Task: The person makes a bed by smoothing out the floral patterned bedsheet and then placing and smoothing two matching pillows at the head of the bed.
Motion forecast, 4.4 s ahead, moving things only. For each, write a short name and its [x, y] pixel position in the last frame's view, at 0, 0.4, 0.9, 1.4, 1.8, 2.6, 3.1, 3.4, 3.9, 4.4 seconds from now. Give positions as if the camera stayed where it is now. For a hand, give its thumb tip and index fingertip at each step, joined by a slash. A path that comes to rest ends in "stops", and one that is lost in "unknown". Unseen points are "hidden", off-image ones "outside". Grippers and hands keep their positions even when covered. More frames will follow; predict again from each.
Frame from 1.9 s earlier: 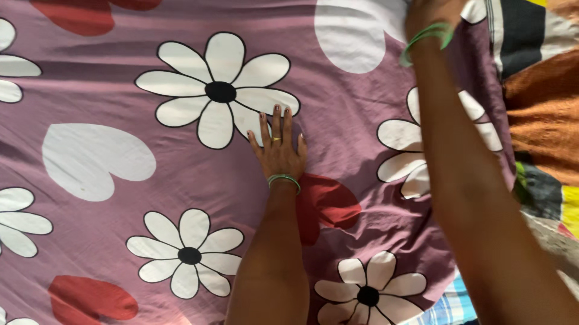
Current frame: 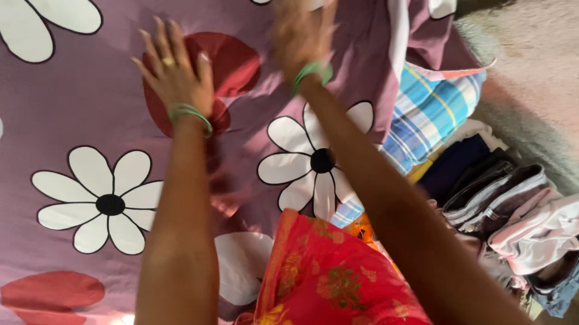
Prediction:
purple floral bedsheet: [181, 126] [176, 155] [156, 173] [168, 189] [184, 212] [197, 218] [212, 193] [218, 186] [234, 175] [233, 174]
left hand: [204, 58]/[171, 26] [244, 108]/[228, 75] [303, 147]/[294, 111] [345, 191]/[353, 156] [360, 200]/[353, 165] [372, 216]/[372, 198] [363, 214]/[364, 192] [389, 218]/[391, 211] [401, 185]/[409, 169] [408, 201]/[414, 195]
right hand: [263, 43]/[260, 2] [362, 79]/[377, 49] [363, 80]/[377, 47] [363, 80]/[375, 52] [383, 96]/[382, 76] [436, 106]/[418, 92] [482, 128]/[470, 116] [475, 82]/[486, 73] [573, 95]/[569, 84] [510, 96]/[504, 97]

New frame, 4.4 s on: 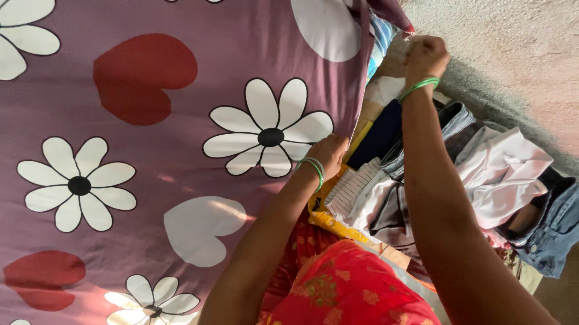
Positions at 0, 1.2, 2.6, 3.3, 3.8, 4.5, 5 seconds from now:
purple floral bedsheet: [167, 140] [177, 146] [144, 232] [139, 253] [100, 253] [66, 264] [63, 260]
left hand: [340, 154]/[344, 147] [346, 160]/[349, 158] [254, 224]/[241, 207] [256, 242]/[253, 233] [192, 293]/[192, 281] [158, 289]/[160, 280] [156, 300]/[159, 288]
right hand: [413, 39]/[409, 42] [427, 46]/[435, 33] [357, 79]/[361, 65] [280, 205]/[275, 197] [227, 250]/[217, 251] [222, 268]/[222, 266] [212, 277]/[214, 271]

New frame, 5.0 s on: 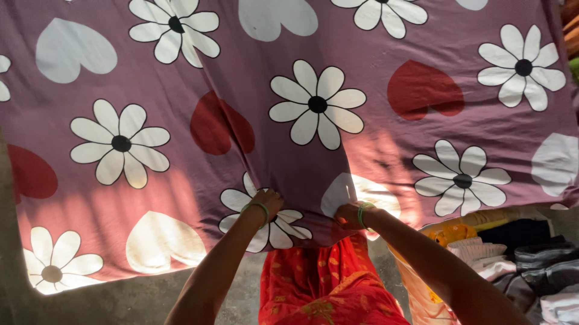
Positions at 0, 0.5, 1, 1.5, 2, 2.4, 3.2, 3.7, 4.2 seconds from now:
purple floral bedsheet: [280, 122] [283, 114] [300, 99] [360, 91] [362, 77] [359, 93] [385, 49] [400, 20] outside
left hand: [273, 209]/[279, 202] [253, 194]/[256, 194] [305, 196]/[305, 193] [419, 102]/[422, 89] [405, 83]/[402, 78] [366, 127]/[362, 88] [343, 122]/[350, 92] [378, 52]/[371, 42] outside
right hand: [342, 227]/[343, 224] [341, 223]/[340, 220] [372, 211]/[366, 207] [414, 103]/[409, 92] [457, 124]/[460, 100] [437, 138]/[447, 97] [467, 30]/[480, 17] [464, 31]/[476, 18] [467, 33]/[479, 22]

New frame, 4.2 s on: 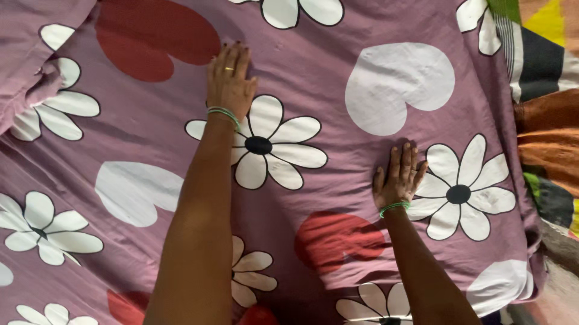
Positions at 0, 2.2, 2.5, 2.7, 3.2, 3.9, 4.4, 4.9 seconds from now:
purple floral bedsheet: [271, 167] hidden [257, 52] [252, 39] [258, 51] [254, 30] [254, 20] [256, 22]
left hand: [256, 84]/[245, 52] outside outside outside outside outside outside outside

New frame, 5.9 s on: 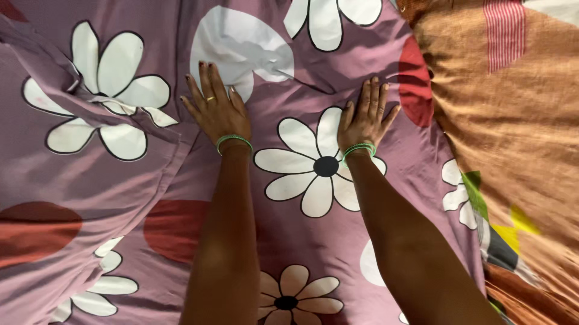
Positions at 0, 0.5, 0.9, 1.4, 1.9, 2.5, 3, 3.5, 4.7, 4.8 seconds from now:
purple floral bedsheet: [303, 181] [302, 168] [302, 165] [305, 165] [298, 165] [289, 136] [275, 100] [257, 93] [258, 106] [258, 106]
left hand: [234, 91]/[213, 64] [234, 94]/[211, 68] [234, 96]/[212, 71] [241, 94]/[218, 69] [242, 93]/[216, 69] [244, 95]/[218, 70] [338, 28]/outside outside outside [383, 18]/[387, 14]
right hand: [352, 103]/[371, 80] [401, 22]/[407, 19] outside outside [370, 69]/[358, 56] [385, 63]/[409, 45] [385, 62]/[409, 42] [386, 61]/[409, 41] [382, 70]/[407, 54] [381, 70]/[406, 54]

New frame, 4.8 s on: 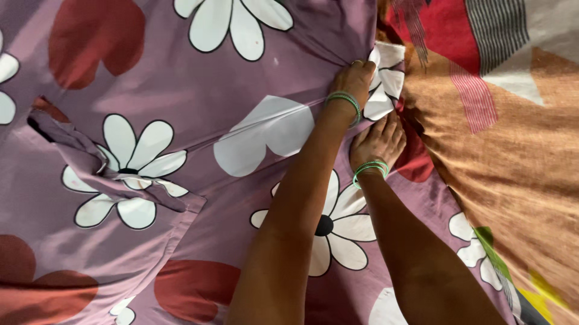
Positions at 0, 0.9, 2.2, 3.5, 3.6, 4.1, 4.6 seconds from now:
purple floral bedsheet: [253, 162] [264, 179] [197, 90] [195, 112] [189, 109] [188, 101] [215, 99]
left hand: [364, 76]/[368, 72] [274, 148]/[265, 124] [234, 119]/[214, 93] [235, 119]/[215, 94] [237, 120]/[217, 95] stops
right hand: [365, 125]/[388, 109] [367, 123]/[389, 107] [373, 94]/[396, 75] outside outside outside [237, 78]/[232, 43]

